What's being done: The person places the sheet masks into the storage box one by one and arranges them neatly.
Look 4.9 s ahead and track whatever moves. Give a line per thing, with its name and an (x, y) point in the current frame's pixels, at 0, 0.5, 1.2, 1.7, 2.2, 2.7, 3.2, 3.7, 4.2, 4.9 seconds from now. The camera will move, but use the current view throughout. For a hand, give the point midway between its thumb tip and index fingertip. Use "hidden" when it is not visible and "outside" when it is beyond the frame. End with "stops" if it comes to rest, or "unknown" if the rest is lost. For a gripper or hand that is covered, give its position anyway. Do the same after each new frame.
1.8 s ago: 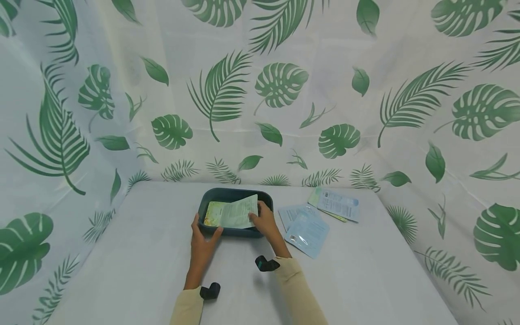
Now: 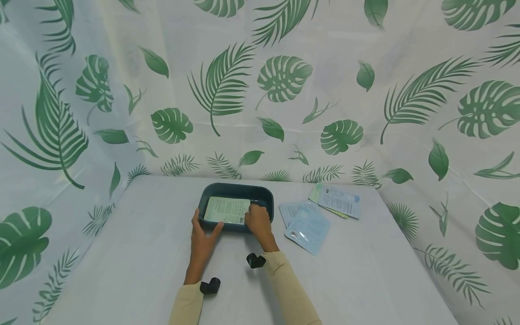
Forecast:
right hand: (256, 212) (257, 210) (257, 210) (255, 209) (255, 209) (254, 209) (265, 203) (311, 216) (330, 227) (330, 223)

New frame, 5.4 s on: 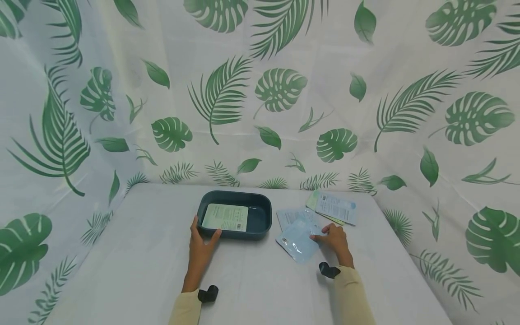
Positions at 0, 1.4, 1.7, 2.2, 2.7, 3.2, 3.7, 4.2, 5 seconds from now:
blue and yellow sheet mask packet: (299, 241) (316, 254) (307, 233) (293, 206) (259, 206) (241, 215) (232, 216) (227, 217) (225, 216)
right hand: (327, 235) (320, 231) (321, 225) (315, 205) (278, 202) (264, 208) (262, 216) (257, 223) (255, 221)

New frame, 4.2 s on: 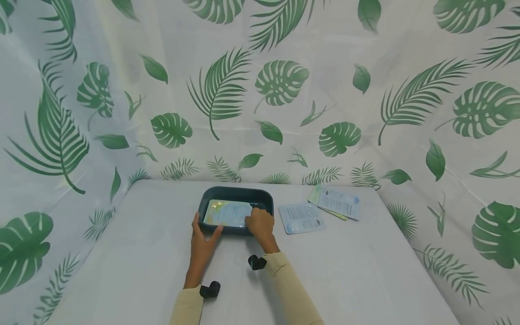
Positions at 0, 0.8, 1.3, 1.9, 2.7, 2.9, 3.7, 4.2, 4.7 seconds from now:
right hand: (258, 219) (257, 217) (257, 217) (257, 216) (317, 215) (323, 221) (322, 222) (328, 223) (330, 226)

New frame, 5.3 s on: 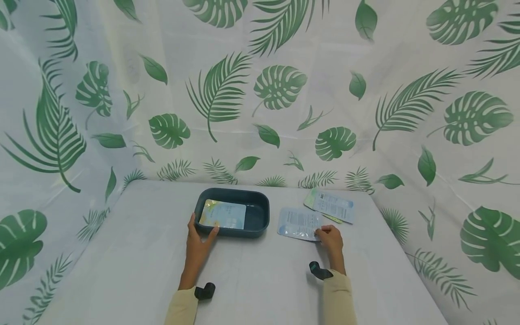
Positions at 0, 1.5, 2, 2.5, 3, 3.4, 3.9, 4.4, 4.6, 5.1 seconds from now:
light blue sheet mask packet: (300, 225) (303, 228) (304, 228) (294, 223) (258, 209) (240, 211) (228, 209) (222, 210) stops
right hand: (328, 230) (328, 230) (330, 230) (319, 224) (283, 210) (265, 210) (251, 207) (246, 208) (247, 209) (250, 208)

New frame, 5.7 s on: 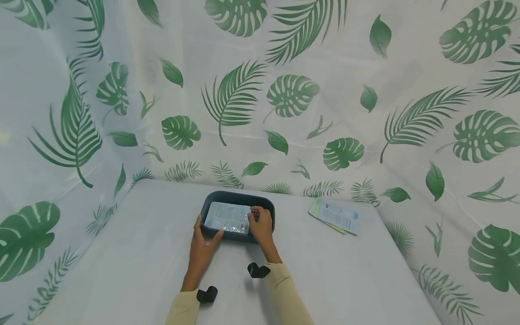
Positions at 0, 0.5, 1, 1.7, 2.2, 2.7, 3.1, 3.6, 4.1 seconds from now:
light blue sheet mask packet: (338, 217) (338, 217) (338, 217) (339, 216) (340, 217) (339, 220) (340, 220) (340, 220) (335, 228)
right hand: (259, 211) (278, 205) (321, 224) (326, 223) (327, 226) (338, 229) (363, 237) (363, 238) (364, 242)

